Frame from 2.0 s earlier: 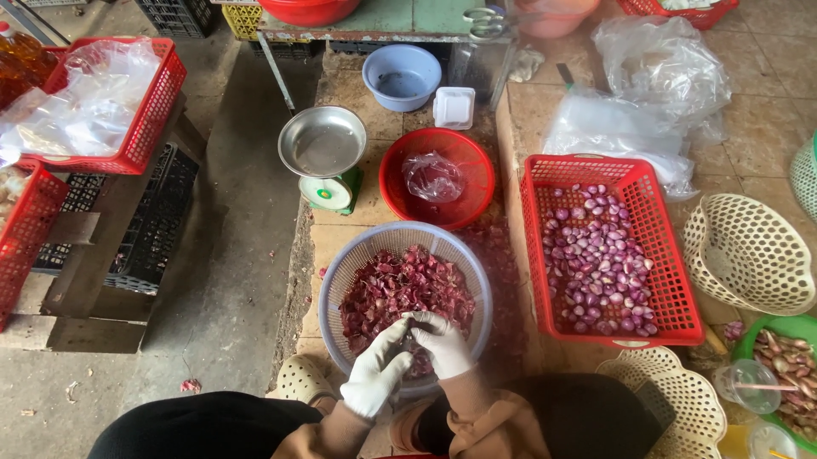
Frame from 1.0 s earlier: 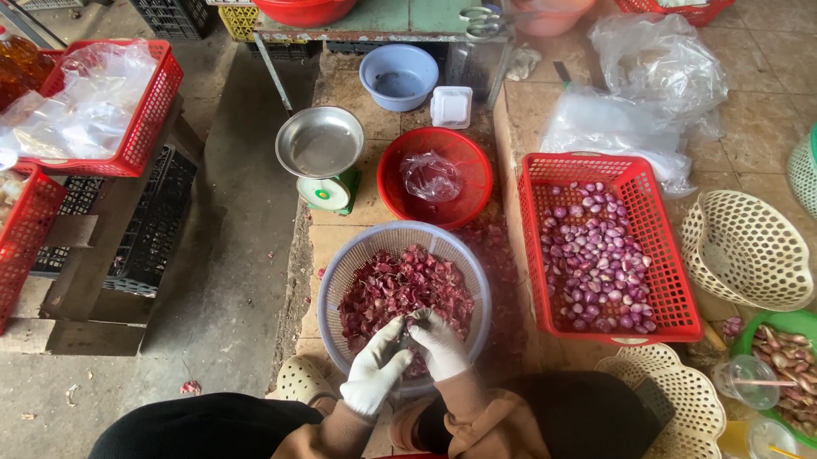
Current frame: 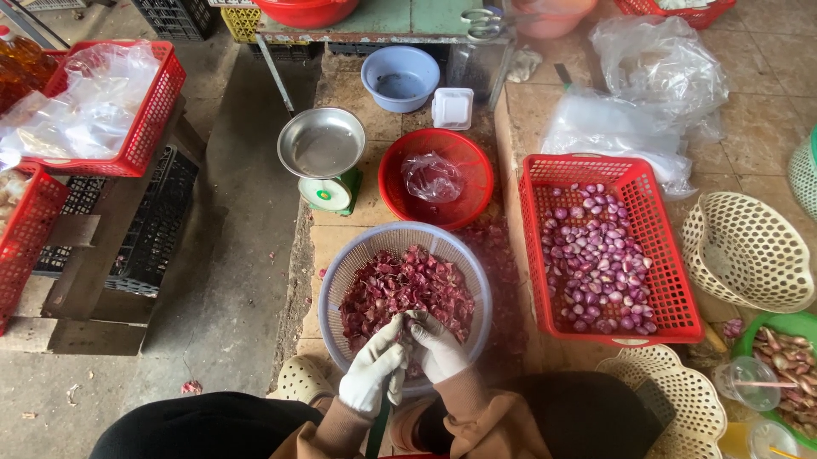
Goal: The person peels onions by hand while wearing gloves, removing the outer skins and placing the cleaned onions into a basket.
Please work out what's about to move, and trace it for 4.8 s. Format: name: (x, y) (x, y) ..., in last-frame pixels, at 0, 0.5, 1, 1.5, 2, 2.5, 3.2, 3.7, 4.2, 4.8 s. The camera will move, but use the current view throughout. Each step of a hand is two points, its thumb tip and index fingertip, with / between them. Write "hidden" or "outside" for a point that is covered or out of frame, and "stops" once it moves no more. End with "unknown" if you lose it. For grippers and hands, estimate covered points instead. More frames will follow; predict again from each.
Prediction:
green-handled knife: (382, 408) (394, 375) (379, 402) (379, 404) (374, 386) (379, 378) (391, 387) (394, 367) (381, 377) (392, 378)
small purple shallot: (407, 323) (413, 325) (411, 322) (496, 282) hidden hidden hidden hidden hidden hidden
left hand: (401, 355)/(405, 317) (409, 354)/(403, 320) (397, 341)/(390, 311) (380, 337)/(371, 309) (363, 330)/(378, 331) (369, 326)/(381, 328) (404, 348)/(404, 310) (407, 344)/(403, 315) (386, 329)/(387, 315) (407, 346)/(402, 317)
right hand: (413, 326)/(410, 314) (414, 329)/(407, 314) (414, 326)/(407, 308) (478, 301)/(482, 272) (435, 329)/(431, 312) (428, 337)/(424, 333) (416, 320)/(410, 310) (417, 320)/(410, 312) (403, 321)/(401, 313) (412, 319)/(408, 316)

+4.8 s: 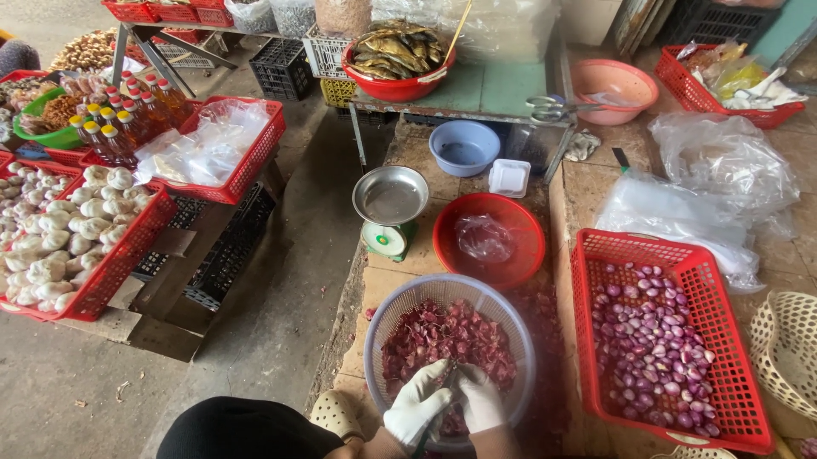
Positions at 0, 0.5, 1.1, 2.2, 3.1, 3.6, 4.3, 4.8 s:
green-handled knife: (430, 425) (421, 434) (427, 425) (418, 450) stops
right hand: (455, 369)/(451, 366) (456, 370)/(448, 364) (451, 381)/(445, 363) (456, 373)/(480, 336) (457, 375)/(460, 344) (460, 374)/(454, 352) stops

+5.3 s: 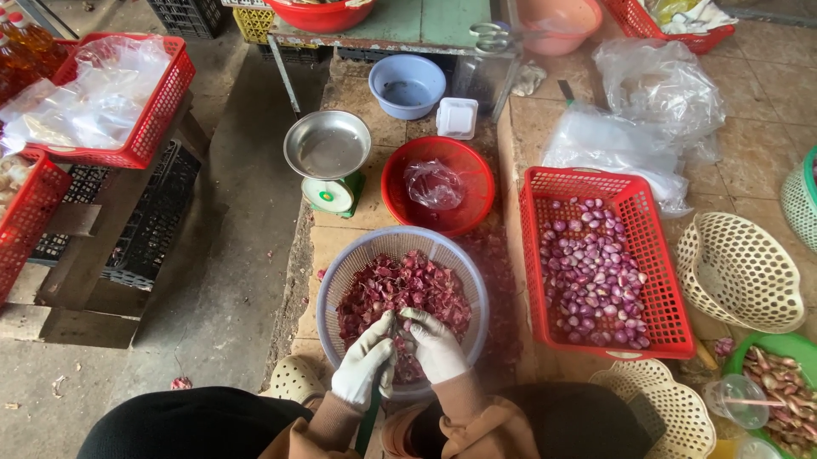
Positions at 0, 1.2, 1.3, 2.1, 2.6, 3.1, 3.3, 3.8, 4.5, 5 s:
green-handled knife: (374, 403) (376, 402) (374, 403) (377, 403) (379, 400) (382, 397) (386, 396) (385, 390) stops
small purple shallot: (405, 324) (440, 300) (509, 282) hidden hidden hidden hidden hidden hidden hidden
small purple shallot: hidden hidden hidden hidden hidden (432, 317) (417, 319) (406, 319) (404, 320) (399, 323)
right hand: (410, 327)/(407, 312) (440, 311)/(443, 291) (483, 301)/(495, 273) (438, 342)/(434, 340) (439, 339)/(433, 331) (432, 327)/(430, 315) (425, 315)/(426, 308) (417, 315)/(404, 314) (412, 322)/(405, 314) (408, 321)/(398, 325)

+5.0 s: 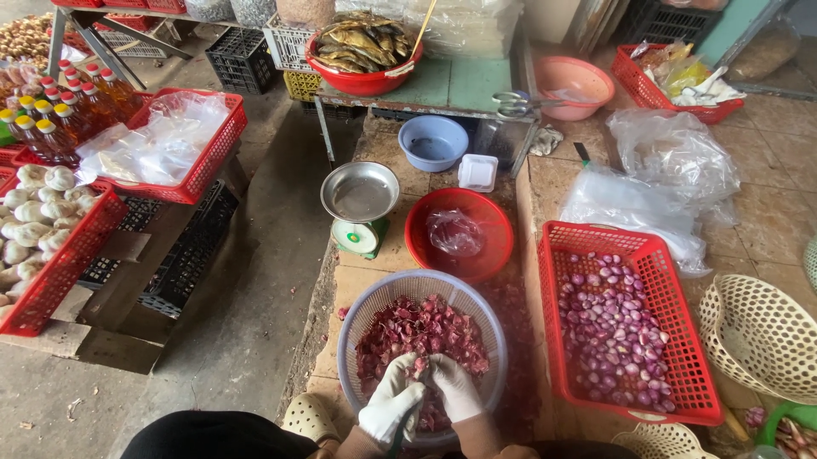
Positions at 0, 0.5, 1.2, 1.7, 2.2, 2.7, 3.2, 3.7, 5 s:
green-handled knife: (402, 428) (400, 425) (399, 435) (398, 438) (396, 443) (393, 436) (395, 439) (394, 442) (404, 408)
left hand: (422, 386)/(422, 359) (419, 383)/(420, 359) (418, 383)/(410, 350) (423, 389)/(418, 356) (414, 380)/(413, 369) (405, 372)/(407, 358) (420, 386)/(421, 361) stops
right hand: (430, 363)/(419, 367) (423, 371)/(418, 371) (434, 358)/(428, 349) (429, 365)/(428, 355) (424, 367)/(421, 355) (423, 368)/(419, 356) (426, 367)/(424, 355) stops

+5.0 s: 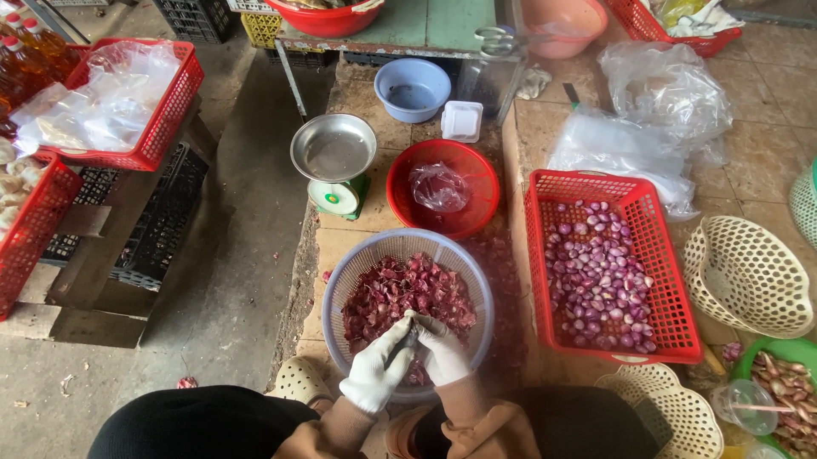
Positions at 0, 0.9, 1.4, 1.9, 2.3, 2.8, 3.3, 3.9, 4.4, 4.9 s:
green-handled knife: (391, 370) (380, 400) (382, 403) (375, 391) (389, 397) (378, 394) (380, 394) (382, 393) (389, 412) (385, 406)
small purple shallot: (415, 326) (409, 328) (404, 326) (408, 330) (416, 328) (563, 293) hidden hidden hidden hidden
left hand: (408, 353)/(404, 320) (390, 341)/(393, 308) (395, 345)/(400, 317) (378, 333)/(370, 305) (407, 354)/(401, 316) (386, 339)/(379, 311) (388, 339)/(384, 311) (390, 340)/(387, 312) (409, 357)/(404, 319) (407, 351)/(409, 332)
right hand: (416, 329)/(412, 316) (412, 331)/(411, 321) (412, 330)/(407, 317) (417, 329)/(406, 322) (423, 324)/(411, 318) (515, 293)/(499, 274) (430, 353)/(429, 354) (418, 368)/(419, 357) (417, 334)/(416, 318) (412, 340)/(416, 329)

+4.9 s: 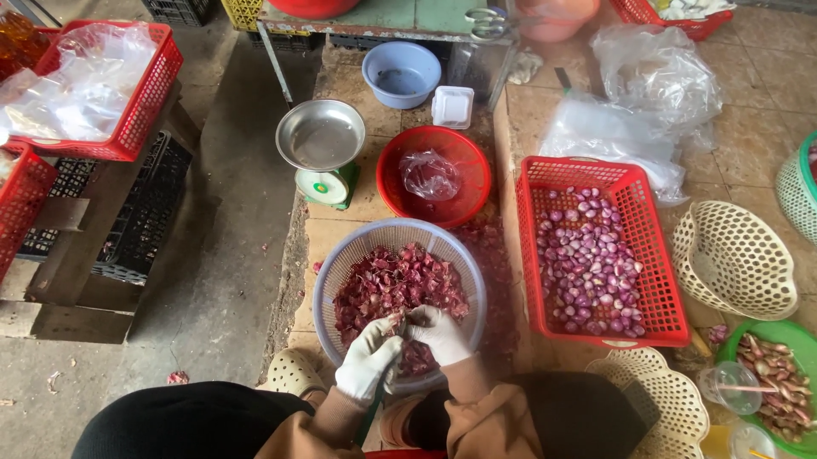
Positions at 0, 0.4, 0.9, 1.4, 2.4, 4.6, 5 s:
green-handled knife: (378, 395) (376, 392) (369, 385) (379, 391) (375, 377) (357, 360) (355, 376)
small purple shallot: (401, 320) (388, 316) (404, 316) (398, 321) (421, 301) hidden hidden
left hand: (399, 340)/(401, 321) (389, 329)/(392, 340) (368, 320)/(372, 319) (399, 341)/(395, 315) (375, 331)/(382, 296) (354, 329)/(358, 327) (348, 308)/(350, 295)
right hand: (405, 329)/(408, 317) (397, 323)/(395, 309) (406, 320)/(400, 302) (405, 319)/(406, 311) (435, 296)/(429, 295) (372, 375)/(373, 360) (414, 291)/(408, 271)

